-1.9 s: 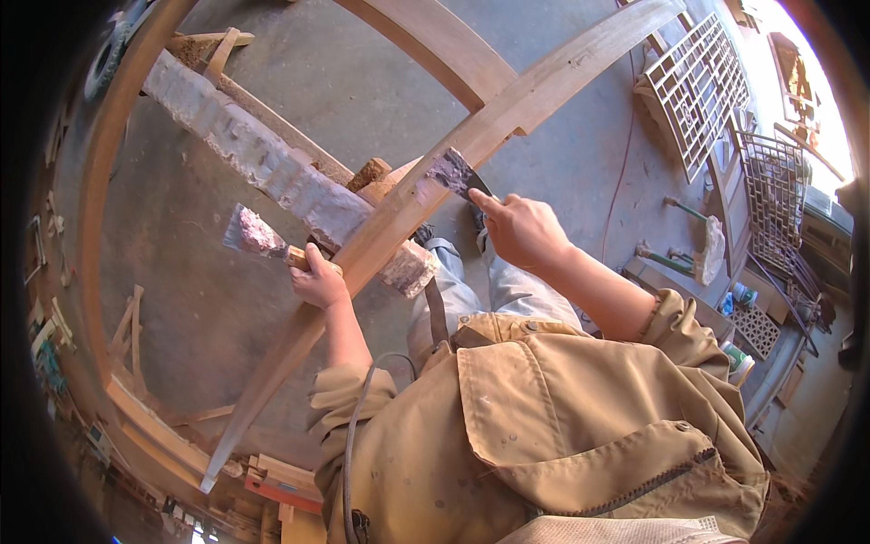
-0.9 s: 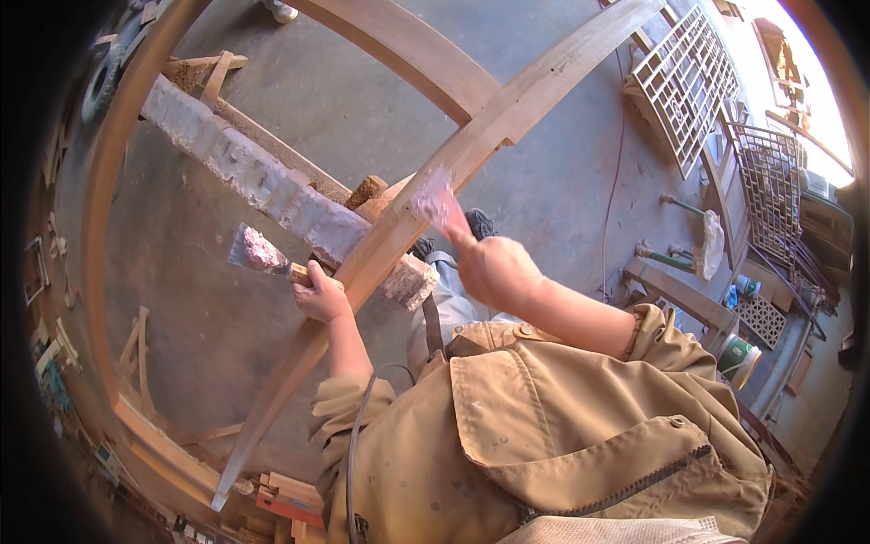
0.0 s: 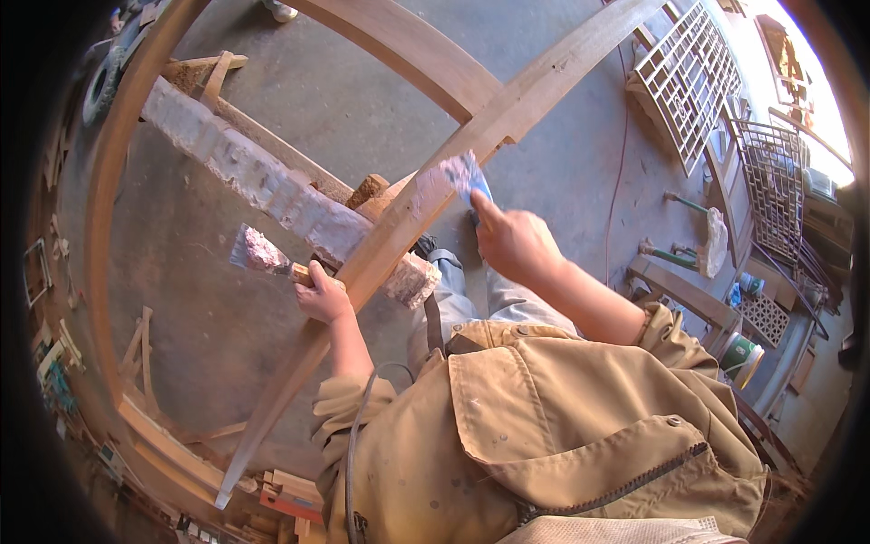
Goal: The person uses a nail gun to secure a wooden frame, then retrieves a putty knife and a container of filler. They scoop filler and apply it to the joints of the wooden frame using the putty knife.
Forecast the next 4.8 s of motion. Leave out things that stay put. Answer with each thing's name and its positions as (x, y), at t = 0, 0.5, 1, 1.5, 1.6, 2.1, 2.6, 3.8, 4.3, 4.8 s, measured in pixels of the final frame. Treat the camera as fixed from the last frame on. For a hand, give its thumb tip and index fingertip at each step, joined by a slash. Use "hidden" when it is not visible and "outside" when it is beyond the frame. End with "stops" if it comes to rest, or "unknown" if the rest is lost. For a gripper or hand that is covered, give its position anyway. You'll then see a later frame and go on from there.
narrow putty knife: (472, 186) (447, 187) (475, 171) (474, 172) (463, 198) (464, 198) (482, 182) (452, 223) (456, 203) (456, 206)
right hand: (488, 235)/(476, 195) (466, 236)/(455, 203) (496, 219)/(480, 180) (488, 220)/(477, 191) (487, 236)/(474, 209) (489, 242)/(471, 211) (495, 235)/(483, 203) (478, 266)/(460, 236) (483, 248)/(460, 214) (490, 252)/(464, 223)

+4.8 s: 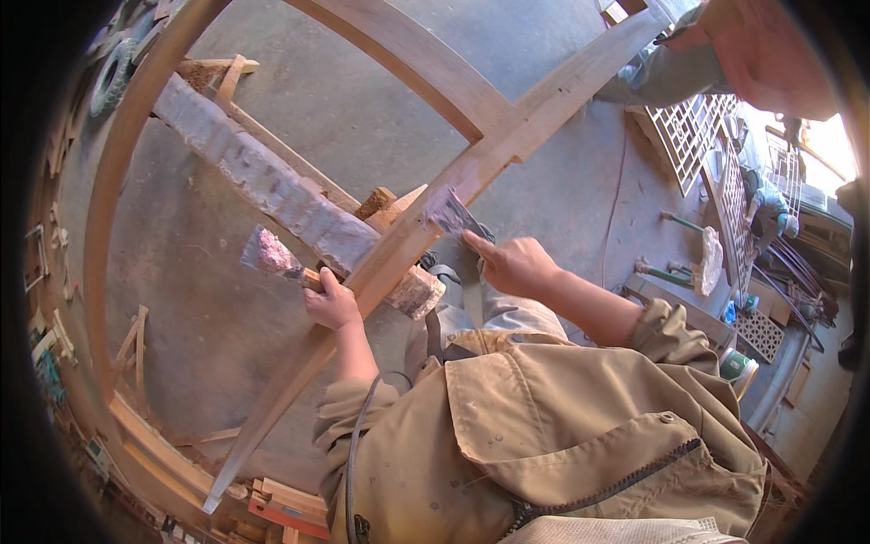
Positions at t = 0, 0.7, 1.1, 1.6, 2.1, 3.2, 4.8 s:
wide putty knife heaped with pink filler: (285, 265) (285, 265) (285, 266) (282, 262) (302, 255) (455, 83) (578, 63)
narrow putty knife: (464, 222) (454, 228) (446, 274) (554, 208) (588, 149) (622, 126) (619, 28)
left hand: (322, 265)/(320, 280) (321, 265)/(319, 279) (319, 266)/(318, 280) (315, 265)/(311, 278) (344, 250)/(338, 261) (486, 117)/(472, 125) (612, 81)/(606, 87)
right hand: (495, 266)/(471, 238) (473, 279)/(460, 236) (477, 320)/(457, 282) (561, 249)/(559, 216) (601, 184)/(601, 156) (636, 148)/(637, 152) (643, 42)/(634, 36)

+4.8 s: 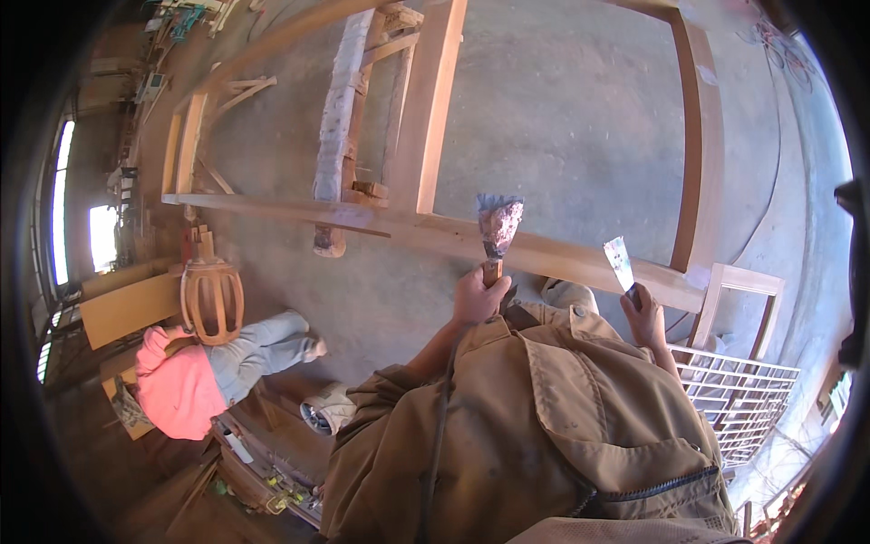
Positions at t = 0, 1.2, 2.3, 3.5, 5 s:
wide putty knife heaped with pink filler: (496, 242) (316, 364) (243, 344) (200, 293) (179, 270)
narrow putty knife: (621, 267) (385, 240) (302, 286) (239, 244) (205, 215)
left hand: (504, 279)/(499, 279) (337, 367)/(338, 372) (257, 351)/(257, 353) (208, 302)/(208, 305) (185, 272)/(185, 274)
right hand: (623, 299)/(630, 288) (403, 256)/(413, 243) (309, 297)/(315, 283) (242, 257)/(250, 248) (204, 223)/(210, 215)

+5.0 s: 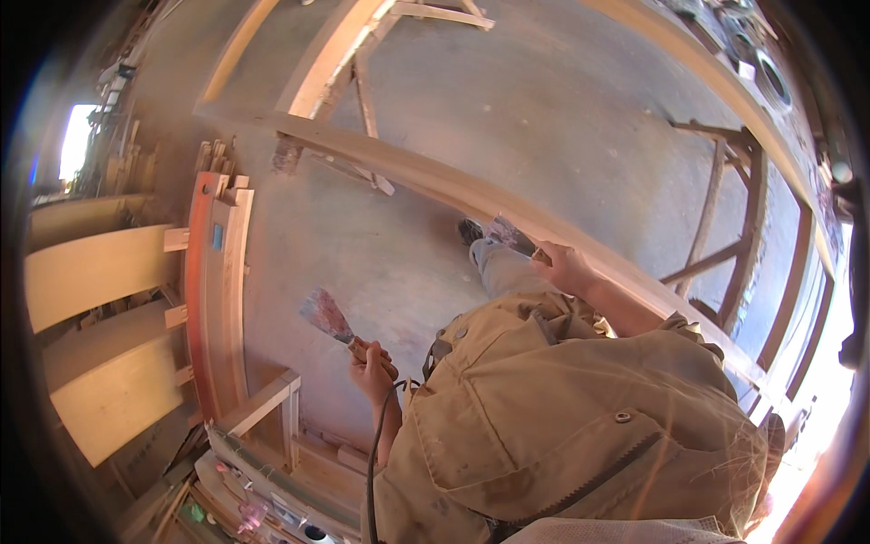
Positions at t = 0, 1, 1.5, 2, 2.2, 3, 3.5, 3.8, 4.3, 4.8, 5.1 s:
wide putty knife heaped with pink filler: (339, 328) (255, 248) (208, 235) (188, 237) (184, 215) (205, 158) (218, 121) (223, 111) (227, 102) (245, 96) (239, 97)
narrow putty knife: (514, 238) (389, 159) (336, 179) (316, 161) (301, 146) (311, 135) (299, 131) (300, 122) (292, 139) (276, 125) (264, 145)
left hand: (371, 342)/(371, 347) (277, 261)/(275, 264) (224, 247)/(223, 251) (202, 245)/(202, 248) (197, 224)/(196, 227) (210, 174)/(208, 177) (217, 138)/(215, 142) (219, 130)/(217, 133) (226, 117)/(226, 122) (245, 108)/(245, 113) (240, 110)/(240, 118)
right hand: (533, 264)/(536, 247) (400, 174)/(411, 168) (343, 194)/(353, 180) (321, 174)/(330, 160) (306, 158)/(314, 145) (305, 161)/(318, 141) (284, 148)/(299, 141) (285, 138)/(297, 135) (276, 160)/(290, 149) (259, 144)/(272, 137) (251, 157)/(266, 149)

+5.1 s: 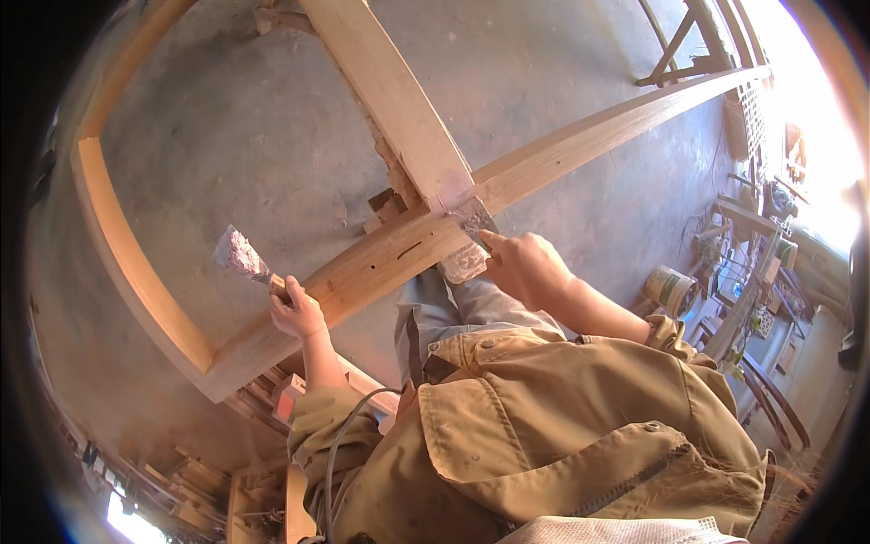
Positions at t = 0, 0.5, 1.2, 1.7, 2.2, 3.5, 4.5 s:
narrow putty knife: (477, 224) (482, 209) (469, 232) (481, 250) (494, 232) (458, 207) (479, 223)
right hand: (493, 255)/(484, 226) (501, 256)/(492, 228) (490, 272)/(475, 242) (494, 290)/(488, 252) (506, 283)/(495, 258) (482, 260)/(468, 225) (508, 248)/(482, 222)

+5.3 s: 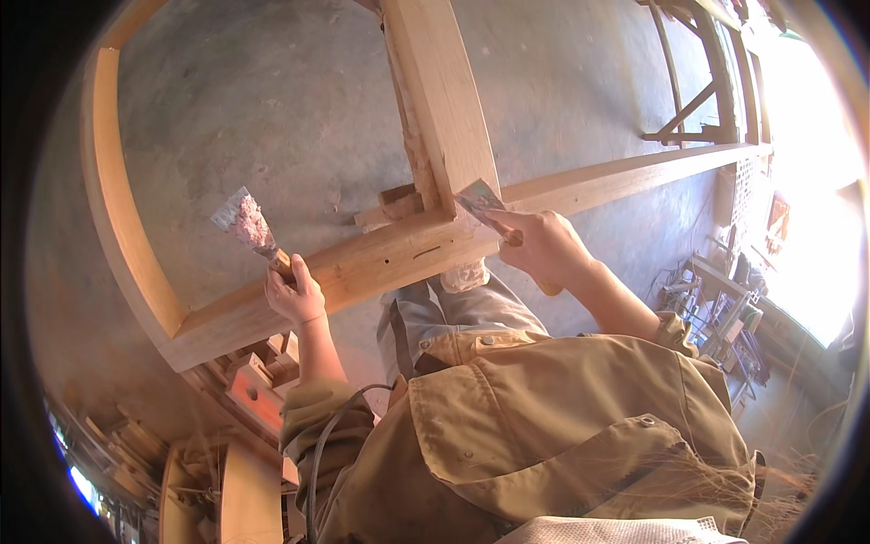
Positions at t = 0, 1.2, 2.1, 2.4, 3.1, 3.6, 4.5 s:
wide putty knife heaped with pink filler: (260, 237) (262, 246) (263, 240) (261, 235) (262, 267) (323, 307) (206, 354)
narrow putty knife: (487, 208) (476, 134) (487, 209) (470, 264) (401, 318) (342, 336) (360, 346)
left hand: (294, 254)/(289, 259) (297, 261)/(285, 264) (298, 254)/(294, 265) (296, 253)/(292, 260) (294, 298)/(288, 297) (337, 347)/(328, 341) (242, 369)/(241, 372)
right hand: (513, 254)/(491, 225) (499, 175)/(482, 145) (510, 245)/(503, 210) (500, 303)/(486, 270) (424, 366)/(416, 330) (370, 377)/(356, 347) (392, 381)/(376, 352)

